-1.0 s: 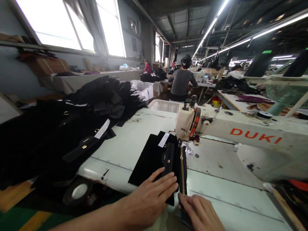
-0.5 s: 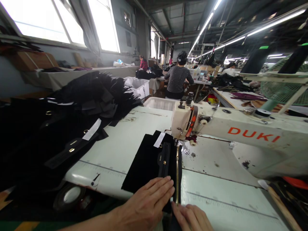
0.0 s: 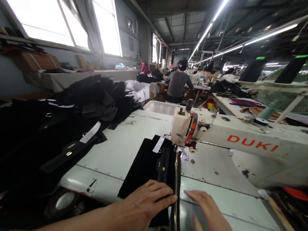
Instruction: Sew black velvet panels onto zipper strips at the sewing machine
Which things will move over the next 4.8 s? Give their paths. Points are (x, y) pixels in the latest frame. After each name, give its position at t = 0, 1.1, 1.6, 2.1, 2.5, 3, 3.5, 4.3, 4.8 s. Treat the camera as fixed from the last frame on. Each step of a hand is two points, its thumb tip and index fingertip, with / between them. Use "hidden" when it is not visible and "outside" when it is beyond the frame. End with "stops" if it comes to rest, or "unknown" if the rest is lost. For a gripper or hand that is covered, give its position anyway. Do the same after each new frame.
black velvet panel with leather trim and label: (150, 172) hidden hidden (153, 153) (151, 158) (153, 158) (152, 157) (157, 142) (156, 141)
black zipper strip with gold teeth: (177, 186) (176, 175) (175, 167) (176, 165) (176, 175) (177, 178) (176, 174) (175, 160) (176, 156)
right hand: (195, 197)/(187, 183) (188, 171)/(173, 163) (187, 164)/(173, 157) (184, 156)/(181, 154) (183, 154)/(182, 156) (179, 148)/(181, 149) (185, 168)/(175, 162) (188, 166)/(176, 160) (187, 170)/(175, 163)

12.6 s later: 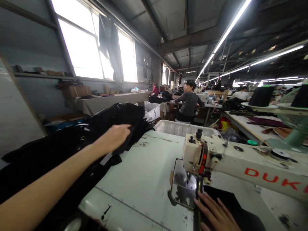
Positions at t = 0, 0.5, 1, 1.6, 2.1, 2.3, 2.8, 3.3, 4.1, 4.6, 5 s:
black velvet panel with leather trim and label: hidden (233, 226) (230, 225) (226, 213) (226, 210) (225, 209) (224, 208) (223, 207) (222, 203) (220, 197) (220, 195)
black zipper strip with gold teeth: hidden (198, 219) (194, 221) (194, 210) (194, 208) (193, 207) (193, 205) (193, 204) (193, 202) (192, 196) (191, 193)
plain black velvet panel: hidden (169, 208) (166, 209) (166, 202) (167, 200) (166, 199) (166, 198) (166, 197) (166, 194) (168, 188) (167, 184)

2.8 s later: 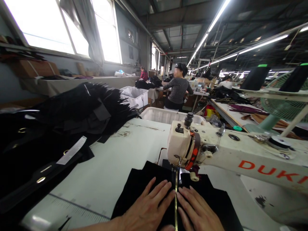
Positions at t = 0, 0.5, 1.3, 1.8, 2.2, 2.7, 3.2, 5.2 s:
black velvet panel with leather trim and label: (208, 202) (208, 201) (208, 197) (205, 191) (204, 186) (205, 186) outside outside
black zipper strip with gold teeth: (176, 201) (176, 200) (176, 198) (176, 192) (175, 186) (175, 187) (178, 214) (178, 216)
plain black velvet panel: (145, 197) (146, 195) (146, 192) (149, 185) (148, 180) (148, 181) (141, 210) (141, 210)
left hand: outside/(176, 194) (173, 229)/(176, 193) (172, 224)/(177, 189) (170, 210)/(177, 178) (171, 205)/(178, 177) (171, 209)/(176, 182) outside/(173, 228) outside
right hand: (183, 208)/(177, 194) (183, 206)/(177, 194) (183, 200)/(176, 189) (184, 189)/(175, 179) (182, 187)/(176, 179) (181, 190)/(176, 179) outside outside

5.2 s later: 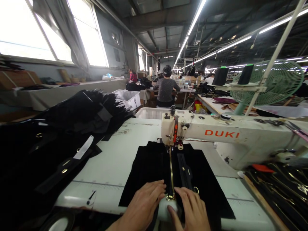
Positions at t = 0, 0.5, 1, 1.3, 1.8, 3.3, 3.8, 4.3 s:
black velvet panel with leather trim and label: (200, 180) (198, 181) (198, 182) (198, 180) (198, 180) hidden hidden (189, 155)
black zipper strip with gold teeth: (172, 172) (170, 174) (171, 175) (171, 174) (171, 174) hidden (167, 154) (169, 151)
plain black velvet panel: (147, 172) (145, 174) (147, 175) (146, 174) (146, 174) hidden (148, 154) (150, 149)
left hand: (165, 195)/(170, 192) (163, 194)/(169, 192) (148, 211)/(171, 194) (156, 202)/(172, 196) (161, 202)/(172, 197) unknown
right hand: (171, 204)/(175, 189) (176, 208)/(173, 190) (177, 202)/(170, 194) (174, 199)/(173, 195) (174, 199)/(170, 194) unknown

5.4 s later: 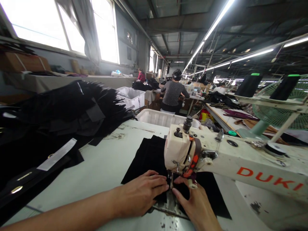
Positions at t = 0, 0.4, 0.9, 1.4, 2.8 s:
black velvet panel with leather trim and label: (200, 189) (199, 187) (199, 186) (199, 185) (198, 182)
left hand: (156, 199)/(174, 189) (157, 197)/(175, 188) (158, 197)/(172, 188) (158, 198)/(172, 189) (161, 191)/(172, 182)

